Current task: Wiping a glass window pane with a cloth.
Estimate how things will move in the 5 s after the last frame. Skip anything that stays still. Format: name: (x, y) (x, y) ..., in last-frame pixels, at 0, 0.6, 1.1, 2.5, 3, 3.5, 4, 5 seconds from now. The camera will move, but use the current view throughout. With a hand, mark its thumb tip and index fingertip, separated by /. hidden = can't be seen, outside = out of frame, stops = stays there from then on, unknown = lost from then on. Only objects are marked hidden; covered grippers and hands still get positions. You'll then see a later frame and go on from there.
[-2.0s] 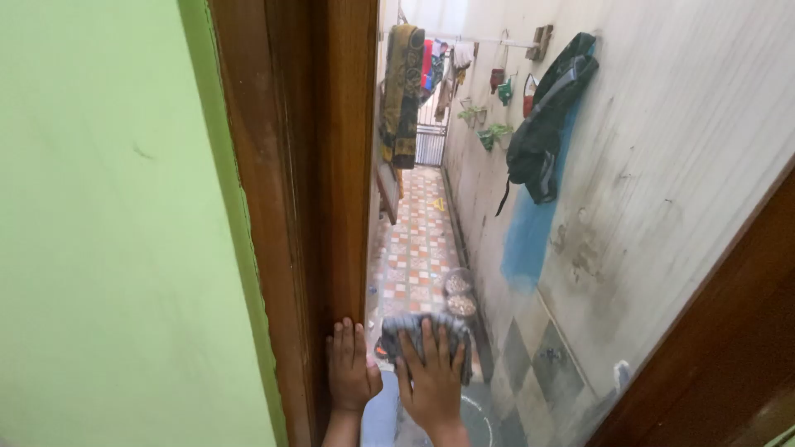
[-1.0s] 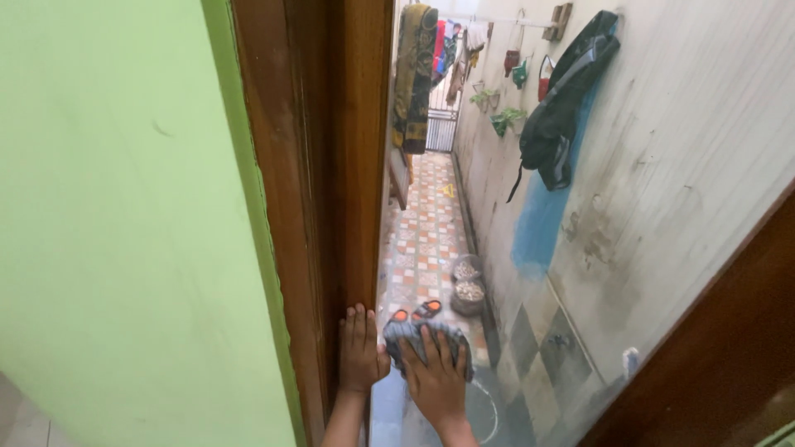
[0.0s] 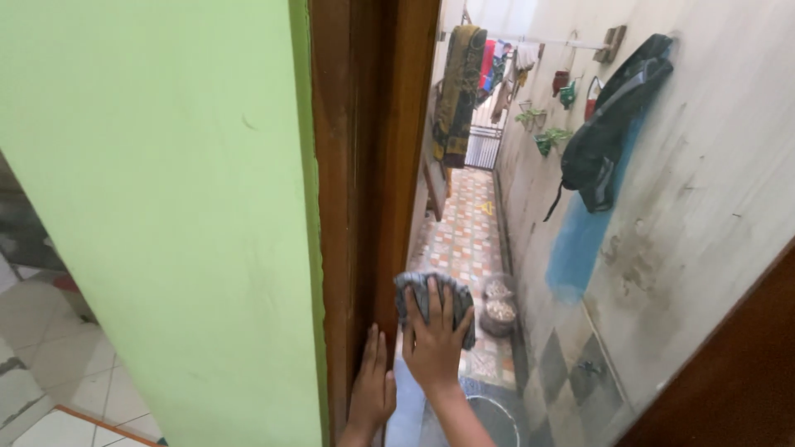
gray plaid cloth: (435, 307) (423, 354) (447, 374) (580, 329) (490, 343) (509, 336) (497, 398) outside
left hand: (389, 369)/(380, 332) (438, 393)/(417, 355) (476, 403)/(466, 364) (593, 355)/(619, 332) (516, 368)/(514, 340) (513, 340)/(504, 312) (475, 391)/(484, 362) outside/(501, 438)
right hand: (409, 324)/(407, 291) (436, 387)/(422, 360) (583, 398)/(576, 386) (667, 399)/(684, 375) (666, 404)/(689, 369) (583, 410)/(583, 384) (523, 414)/(536, 379) outside/(546, 436)

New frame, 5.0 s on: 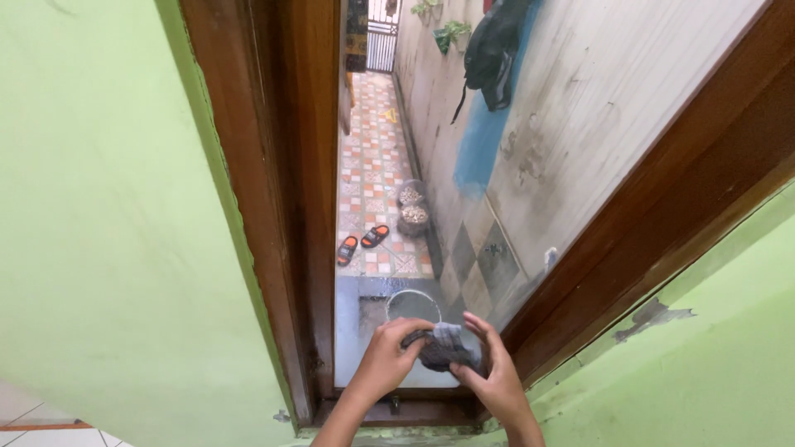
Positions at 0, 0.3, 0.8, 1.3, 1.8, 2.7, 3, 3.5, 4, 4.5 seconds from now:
gray plaid cloth: (447, 349) (435, 367) (424, 362) (509, 286) (533, 167) (530, 169) (428, 223) (544, 225) (513, 289) (487, 245)
left hand: (426, 342)/(430, 327) (424, 342)/(432, 325) (419, 348)/(428, 335) (371, 256)/(367, 241) (359, 205)/(340, 169) (343, 238)/(328, 210) (345, 240)/(329, 211) (348, 241)/(329, 214) (357, 256)/(332, 228) (428, 280)/(415, 253)
right hand: (452, 367)/(465, 315) (447, 350)/(446, 331) (423, 368)/(416, 319) (526, 284)/(523, 271) (481, 156)/(545, 134) (491, 162)/(549, 140) (390, 243)/(412, 207) (511, 213)/(567, 202) (478, 292)/(515, 269) (450, 259)/(479, 229)

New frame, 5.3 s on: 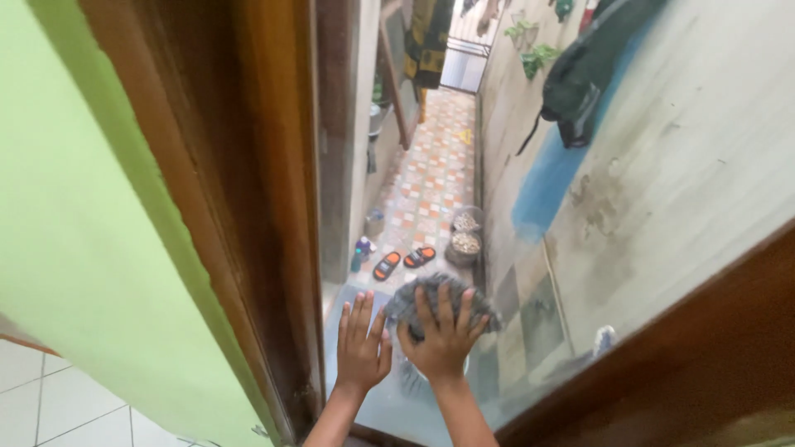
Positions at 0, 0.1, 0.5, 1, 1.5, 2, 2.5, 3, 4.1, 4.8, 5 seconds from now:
gray plaid cloth: (441, 308) (437, 328) (559, 321) (402, 337) (494, 324) (406, 342) (375, 283) (457, 356) (482, 330) (520, 351) (440, 334)
left hand: (385, 334)/(382, 305) (371, 331)/(367, 304) (334, 304)/(312, 280) (332, 316)/(323, 291) (349, 322)/(338, 297) (351, 332)/(340, 302) (359, 351)/(340, 311) (362, 353)/(342, 312) (360, 348)/(339, 311) stops
right hand: (408, 318)/(426, 288) (408, 338)/(421, 310) (518, 314)/(577, 295) (379, 354)/(383, 323) (461, 312)/(519, 306) (385, 346)/(396, 325) (348, 297)/(338, 268) (429, 362)/(454, 338) (468, 328)/(511, 321) (499, 333)/(552, 342) (420, 332)/(452, 324)

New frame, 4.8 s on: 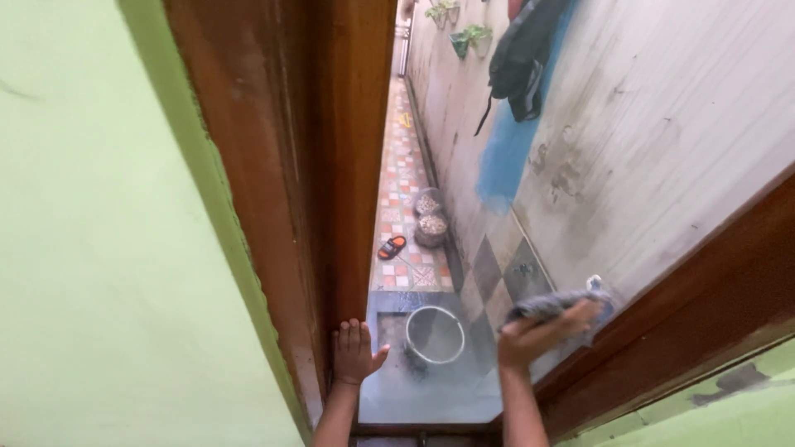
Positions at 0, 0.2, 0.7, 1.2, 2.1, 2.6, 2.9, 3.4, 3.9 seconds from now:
gray plaid cloth: (559, 314) (477, 316) (543, 366) (510, 321) (446, 345) (537, 354) (496, 319) (468, 359) (422, 328)
left hand: (388, 345)/(363, 321) (386, 344)/(360, 322) (433, 371)/(410, 344) (434, 376)/(419, 348) (368, 397)/(351, 370) (376, 380)/(361, 353) (388, 378)/(361, 355) (403, 388)/(368, 365) (402, 388)/(373, 363)
right hand: (536, 303)/(586, 299) (457, 319)/(487, 305) (541, 368)/(560, 356) (482, 330)/(485, 312) (426, 361)/(435, 341) (514, 364)/(530, 341) (453, 328)/(462, 306) (445, 374)/(455, 348) (400, 347)/(395, 327)

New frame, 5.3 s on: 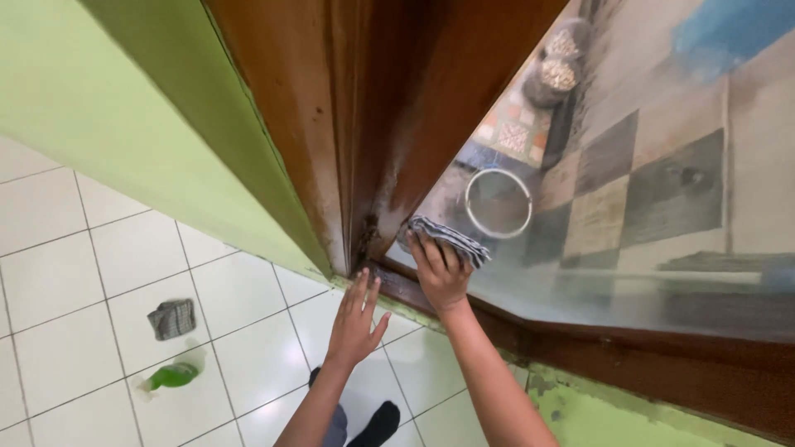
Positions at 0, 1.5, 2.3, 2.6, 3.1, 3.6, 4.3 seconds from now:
gray plaid cloth: (445, 242) (458, 302) (521, 338) (492, 326) (524, 335) (485, 327) (494, 328)
left hand: (388, 314)/(376, 276) (401, 316)/(403, 285) (416, 327)/(431, 297) stops
right hand: (420, 249)/(410, 235) (448, 312)/(448, 292) (513, 354)/(510, 327) (467, 335)/(481, 318) (518, 347)/(519, 328) (475, 338)/(479, 318) (470, 329)/(487, 317)

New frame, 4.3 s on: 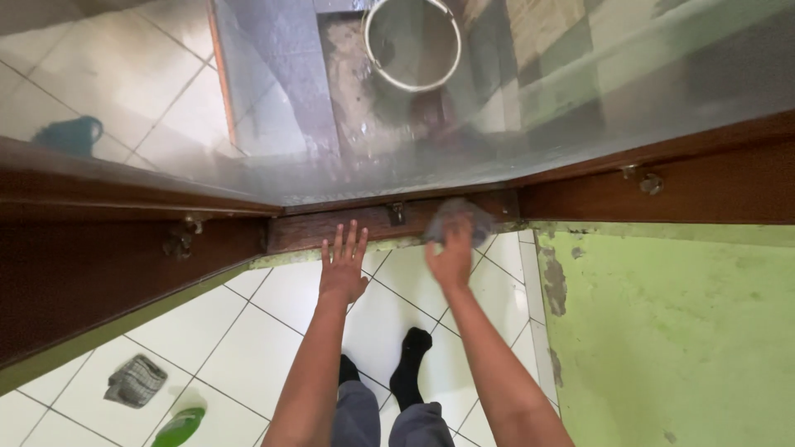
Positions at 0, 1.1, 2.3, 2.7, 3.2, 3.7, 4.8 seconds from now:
gray plaid cloth: (460, 223) (388, 230) (483, 245) (426, 329) outside outside outside
left hand: (365, 279)/(364, 228) (334, 296)/(323, 259) (343, 380)/(322, 341) (334, 380)/(316, 343) outside unknown
right hand: (431, 241)/(444, 215) (384, 254)/(366, 229) (493, 249)/(482, 231) (473, 357)/(467, 320) outside outside outside

